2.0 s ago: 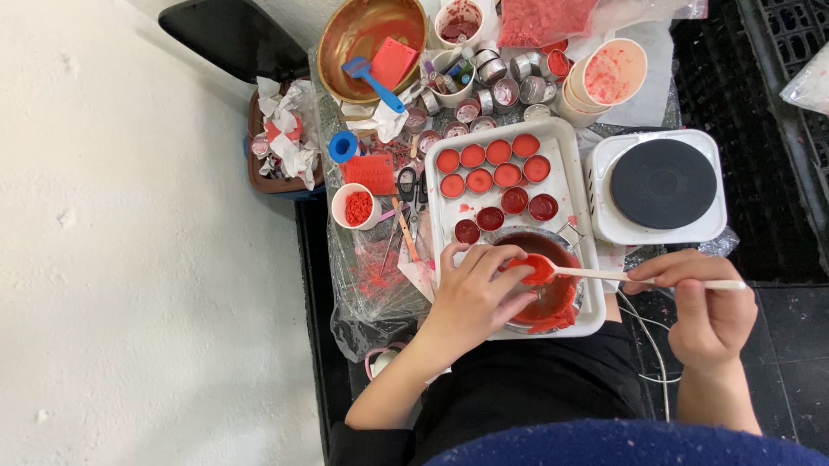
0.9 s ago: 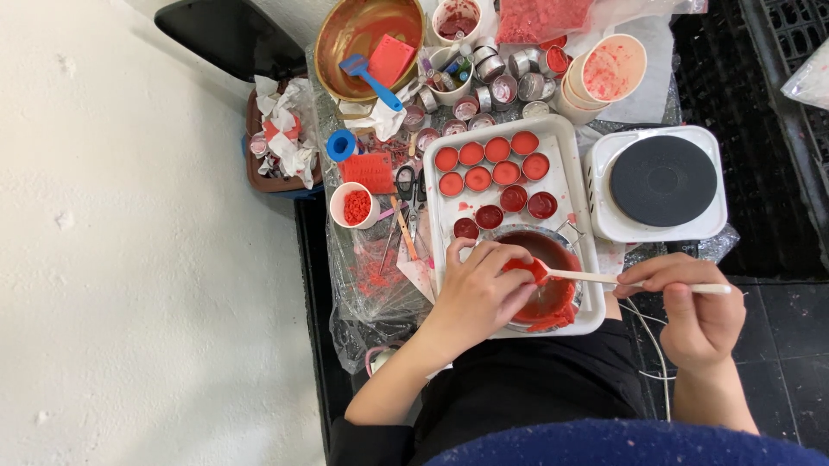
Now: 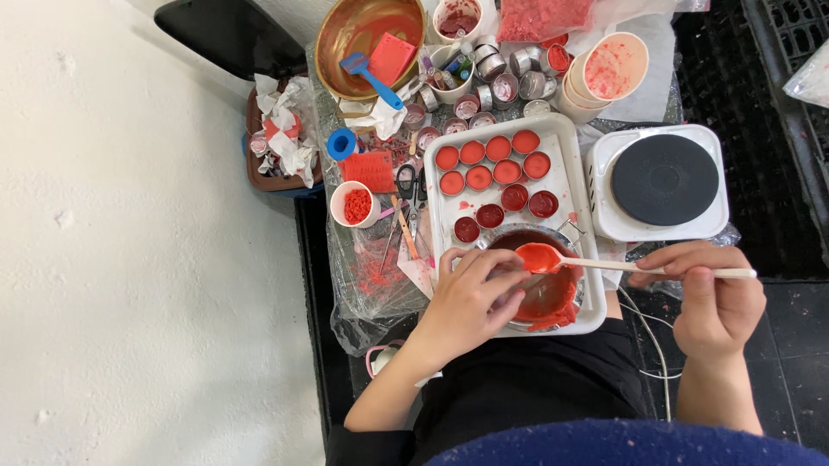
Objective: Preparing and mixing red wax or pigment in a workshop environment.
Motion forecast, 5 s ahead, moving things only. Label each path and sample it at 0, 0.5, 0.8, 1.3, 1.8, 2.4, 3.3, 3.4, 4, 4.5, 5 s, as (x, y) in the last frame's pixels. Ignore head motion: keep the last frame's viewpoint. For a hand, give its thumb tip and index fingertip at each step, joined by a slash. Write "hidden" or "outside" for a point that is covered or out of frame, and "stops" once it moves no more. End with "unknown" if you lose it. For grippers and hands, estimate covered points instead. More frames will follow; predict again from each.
white long-handled plastic spoon: (627, 267) (630, 276) (628, 280) (622, 291) (641, 284) (640, 278) (612, 287) (609, 288) stops
left hand: (519, 298)/(525, 278) (496, 282)/(520, 260) (497, 283)/(521, 258) (498, 284)/(524, 261) (508, 292)/(511, 275) (504, 288)/(509, 279) (535, 285)/(538, 272) (541, 287)/(545, 268) (529, 292)/(530, 282) (527, 284)/(535, 269) (526, 280)/(529, 269)
right hand: (698, 263)/(678, 269) (707, 262)/(686, 270) (703, 264)/(684, 270) (691, 281)/(675, 279) (718, 277)/(696, 281) (715, 265)/(692, 272) (676, 276)/(655, 278) (672, 282)/(651, 284) (674, 271)/(655, 273) (669, 278)/(650, 278) (668, 275)/(649, 276)

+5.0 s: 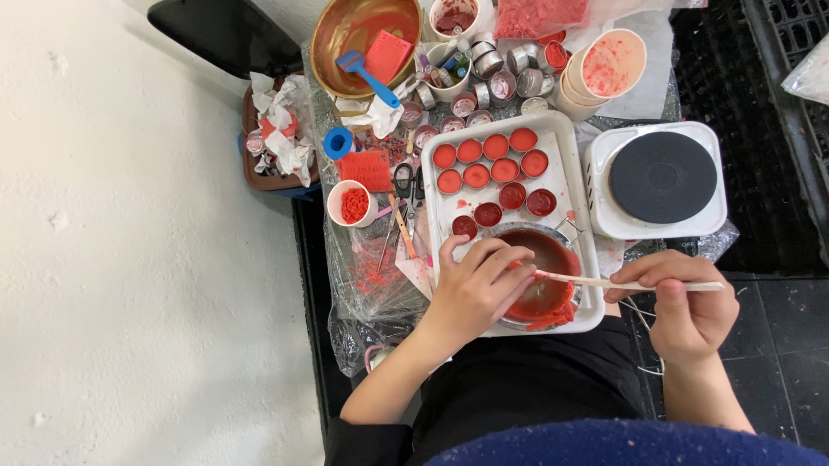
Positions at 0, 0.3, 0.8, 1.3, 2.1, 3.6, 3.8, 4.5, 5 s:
white long-handled plastic spoon: (606, 283) (617, 281) (622, 281) (619, 281) (623, 287) (614, 290) (611, 290) (540, 269) (459, 232)
left hand: (526, 280)/(529, 269) (519, 292)/(520, 281) (531, 288)/(527, 278) (520, 285)/(509, 268) (526, 297)/(514, 277) (536, 282)/(535, 269) (536, 281)/(534, 274) (524, 285)/(530, 268) (476, 243)/(480, 236)
right hand: (668, 275)/(649, 276) (680, 268)/(660, 273) (693, 268)/(672, 275) (698, 289)/(676, 292) (689, 313)/(672, 306) (679, 301)/(659, 301) (675, 304)/(657, 304) (574, 250)/(562, 259) (517, 230)/(510, 204)

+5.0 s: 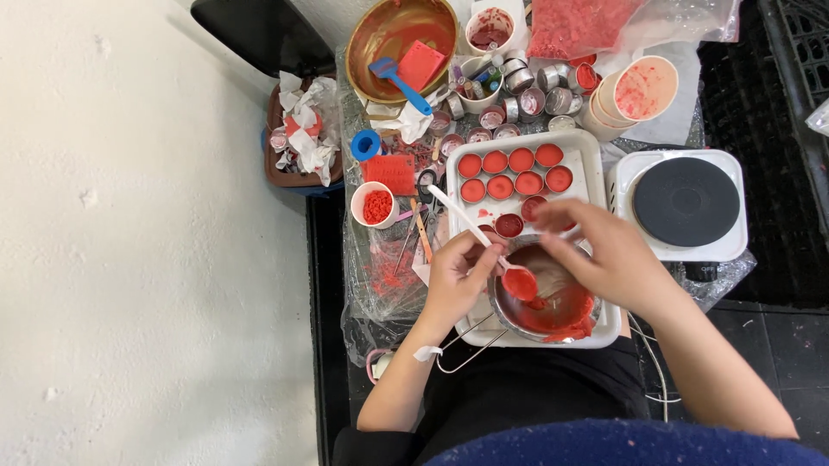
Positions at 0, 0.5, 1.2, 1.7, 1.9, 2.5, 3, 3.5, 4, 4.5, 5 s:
white long-handled plastic spoon: (482, 238) (490, 262) (488, 260) (481, 254) (484, 254) (494, 255) (533, 274) (576, 239) (552, 259) (459, 282) (364, 311)
left hand: (499, 250)/(503, 244) (517, 265)/(522, 260) (517, 262)/(519, 255) (504, 255)/(507, 251) (508, 258)/(507, 253) (517, 266)/(515, 248) (549, 287)/(542, 270) (524, 279)/(526, 268) (550, 279)/(551, 259) (472, 284)/(467, 281) (367, 308)/(371, 302)
right hand: (544, 239)/(538, 213) (539, 277)/(537, 268) (544, 277)/(530, 264) (574, 278)/(571, 266) (577, 283)/(568, 267) (570, 291)/(563, 277) (553, 289)/(555, 270) (571, 268)/(576, 258) (554, 287)/(550, 276) (547, 283)/(535, 274) (440, 248)/(442, 242)

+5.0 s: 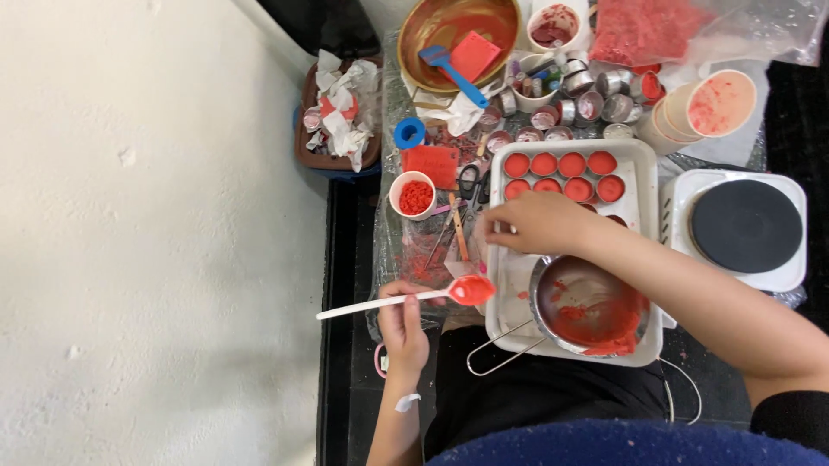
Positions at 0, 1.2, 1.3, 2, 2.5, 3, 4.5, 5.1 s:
white long-handled plastic spoon: (408, 298) (511, 230) (530, 226) (535, 209) (536, 211) (535, 222) (531, 254) (532, 239)
wooden craft stick: (459, 227) (603, 267) (607, 273) (607, 269) (610, 273) (621, 278) (624, 277) (630, 286)
left hand: (412, 295)/(416, 289) (514, 225)/(518, 229) (540, 221)/(541, 223) (549, 204)/(550, 207) (554, 209)/(554, 212) (557, 217)/(552, 220) (562, 254)/(552, 240) (558, 234)/(549, 229)
right hand: (492, 242)/(493, 237) (644, 291)/(617, 262) (646, 298)/(615, 261) (652, 294)/(621, 261) (651, 297)/(623, 264) (648, 299)/(630, 277) (659, 298)/(640, 272) (657, 306)/(644, 279)

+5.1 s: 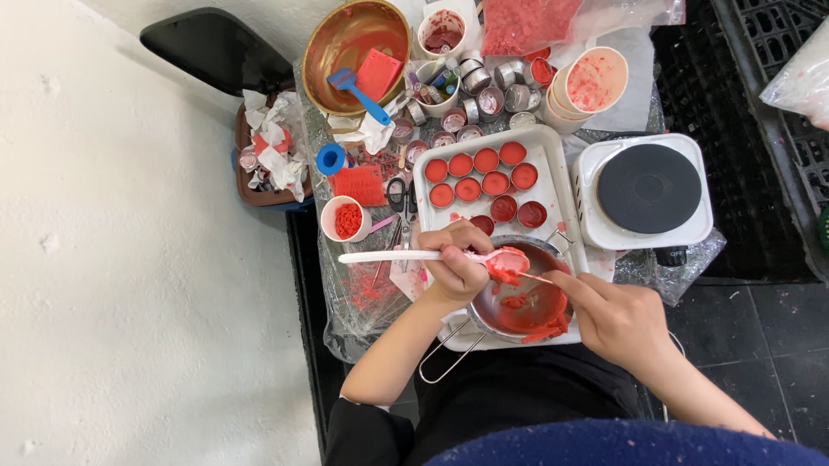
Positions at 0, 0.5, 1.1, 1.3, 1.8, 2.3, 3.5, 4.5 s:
white long-handled plastic spoon: (438, 256) (441, 256) (449, 254) (451, 250) (479, 241) (471, 251) (471, 284) (449, 266)
wooden craft stick: (544, 280) (542, 276) (534, 293) (544, 291) (556, 282) (569, 291) (557, 279) (546, 297)
left hand: (458, 247)/(454, 242) (465, 245)/(459, 241) (473, 245)/(469, 241) (476, 242)/(472, 237) (502, 234)/(499, 239) (494, 256)/(482, 252) (503, 282)/(488, 274) (481, 263)/(469, 261)
right hand: (573, 294)/(553, 271) (568, 296)/(553, 272) (557, 303)/(542, 287) (574, 305)/(560, 287) (580, 294)/(570, 281) (534, 299)/(567, 285) (534, 291)/(557, 287) (535, 307)/(548, 295)

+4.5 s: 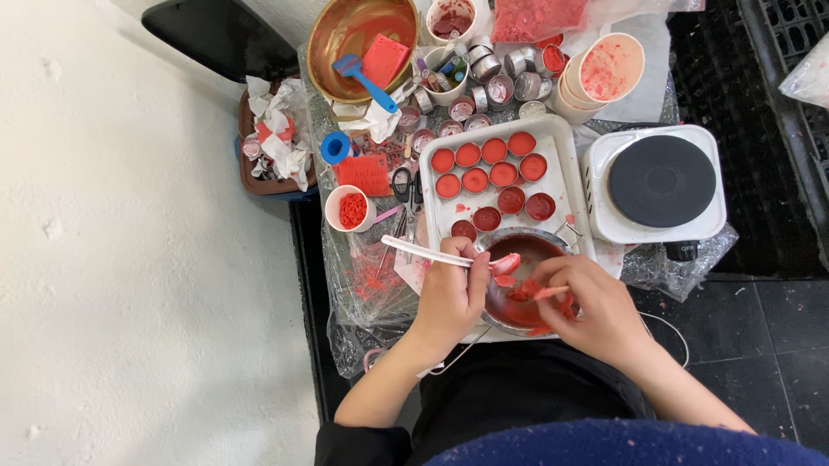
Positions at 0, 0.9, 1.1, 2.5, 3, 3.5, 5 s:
white long-handled plastic spoon: (453, 259) (457, 243) (469, 236) (491, 202) stops
wooden craft stick: (552, 293) (554, 282) (553, 264) (529, 274) (538, 271) (536, 267) (530, 283)
left hand: (486, 257)/(474, 254) (479, 243)/(478, 249) (486, 235)/(491, 248) (506, 206)/(512, 209) (497, 204)/(505, 228) (496, 200)/(504, 225) (498, 198)/(507, 213)
right hand: (540, 302)/(554, 291) (546, 295)/(556, 282) (534, 291)/(545, 265) (567, 277)/(546, 264) (568, 270)/(554, 258) (564, 272)/(553, 258) (572, 285)/(548, 270)

